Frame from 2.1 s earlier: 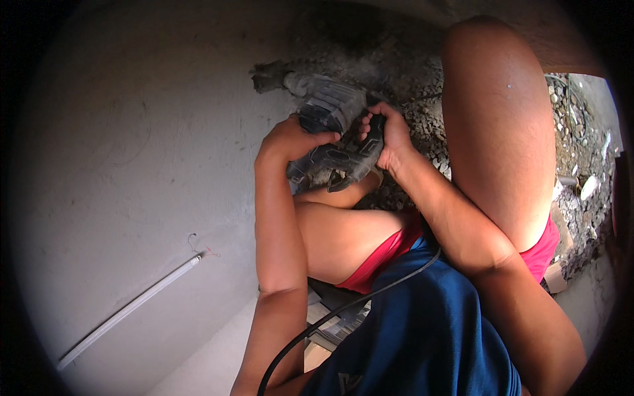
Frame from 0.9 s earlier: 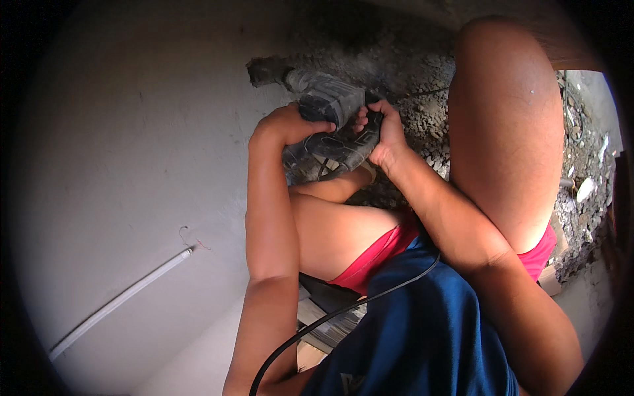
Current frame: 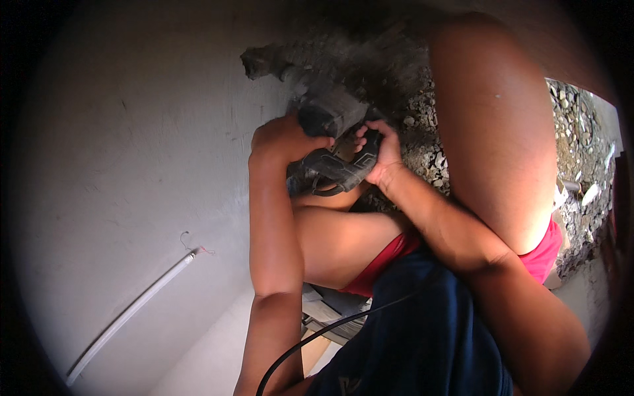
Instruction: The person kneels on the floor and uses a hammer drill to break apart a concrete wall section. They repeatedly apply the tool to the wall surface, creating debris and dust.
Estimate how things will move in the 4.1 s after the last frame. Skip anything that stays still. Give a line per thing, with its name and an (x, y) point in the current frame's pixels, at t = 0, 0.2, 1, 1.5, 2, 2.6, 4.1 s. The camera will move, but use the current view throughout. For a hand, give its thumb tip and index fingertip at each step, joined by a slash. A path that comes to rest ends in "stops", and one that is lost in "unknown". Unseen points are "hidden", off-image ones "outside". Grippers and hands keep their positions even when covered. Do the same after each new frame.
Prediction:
gray and black hammer drill: (332, 119) (333, 111) (327, 104) (331, 109) (328, 108) (319, 100) (335, 99)
left hand: (333, 147)/(292, 119) (336, 141)/(293, 115) (328, 130)/(289, 108) (337, 131)/(305, 114) (333, 133)/(294, 113) (318, 122)/(290, 103) (376, 87)/(366, 61)
right hand: (369, 120)/(368, 126) (374, 111)/(372, 118) (366, 103)/(363, 108) (370, 109)/(366, 114) (367, 109)/(365, 114) (360, 96)/(358, 100) (256, 116)/(290, 111)

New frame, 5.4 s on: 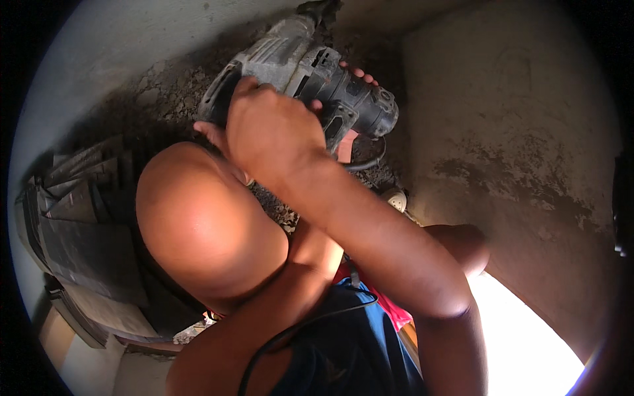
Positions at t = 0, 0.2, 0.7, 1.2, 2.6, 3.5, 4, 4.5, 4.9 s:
gray and black hammer drill: (295, 77) (287, 50) (335, 94) (333, 63) (371, 28) (369, 28) (390, 26) (397, 26) (372, 22)
left hand: (306, 109)/(340, 63) (310, 98)/(336, 58) (340, 101)/(356, 66) (380, 92)/(382, 65) (421, 80)/(406, 56) (409, 61)/(399, 45) (430, 79)/(403, 51) (424, 77)/(399, 60) (407, 66)/(395, 54)
right hand: (199, 130)/(259, 108) (233, 90)/(290, 80) (266, 172)/(316, 135) (292, 124)/(352, 89) outside/(396, 33) outside/(378, 16) outside/(412, 19) outside/(425, 25) outside/(384, 16)

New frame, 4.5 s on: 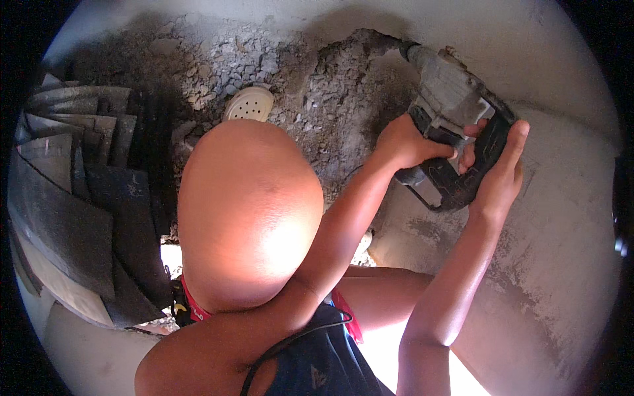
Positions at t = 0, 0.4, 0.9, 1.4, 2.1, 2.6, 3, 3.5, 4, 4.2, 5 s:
gray and black hammer drill: (454, 109) (439, 97) (445, 98) (444, 99) (445, 98) (441, 97) (441, 100) (375, 107) (428, 119) (438, 131) (438, 95)
left hand: (450, 156)/(431, 126) (442, 142)/(431, 121) (444, 136)/(434, 118) (447, 140)/(432, 120) (449, 141)/(434, 119) (448, 139)/(433, 117) (447, 140)/(434, 119) (403, 145)/(401, 128) (432, 160)/(412, 128) (431, 170)/(413, 132) (447, 130)/(434, 114)
right hand: (524, 125)/(481, 126) (502, 86)/(460, 108) (515, 87)/(467, 105) (515, 89)/(471, 99) (513, 86)/(471, 101) (509, 88)/(467, 101) (502, 93)/(462, 103) (344, 147)/(370, 129) (496, 114)/(459, 120) (495, 150)/(461, 139) (484, 71)/(463, 100)

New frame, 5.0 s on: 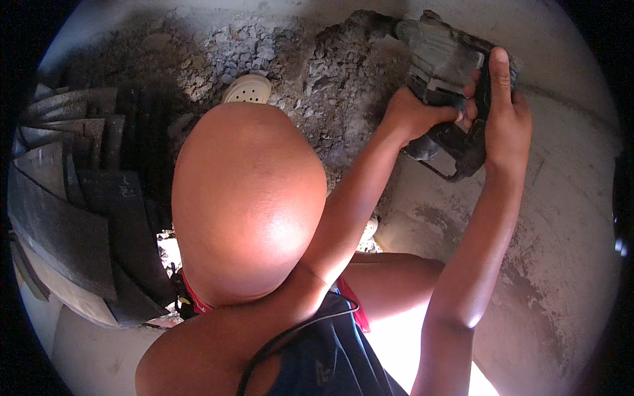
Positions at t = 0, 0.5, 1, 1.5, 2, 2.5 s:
gray and black hammer drill: (446, 79) (409, 91) (416, 80) (427, 75) (416, 71) (417, 60)
left hand: (455, 117)/(442, 99) (423, 136)/(410, 102) (425, 128)/(413, 101) (437, 122)/(425, 93) (435, 115)/(423, 86) (437, 101)/(424, 78)
right hand: (496, 54)/(474, 85) (401, 113)/(420, 115) (415, 102)/(428, 106) (433, 89)/(443, 95) (429, 72)/(436, 91) (420, 51)/(436, 72)

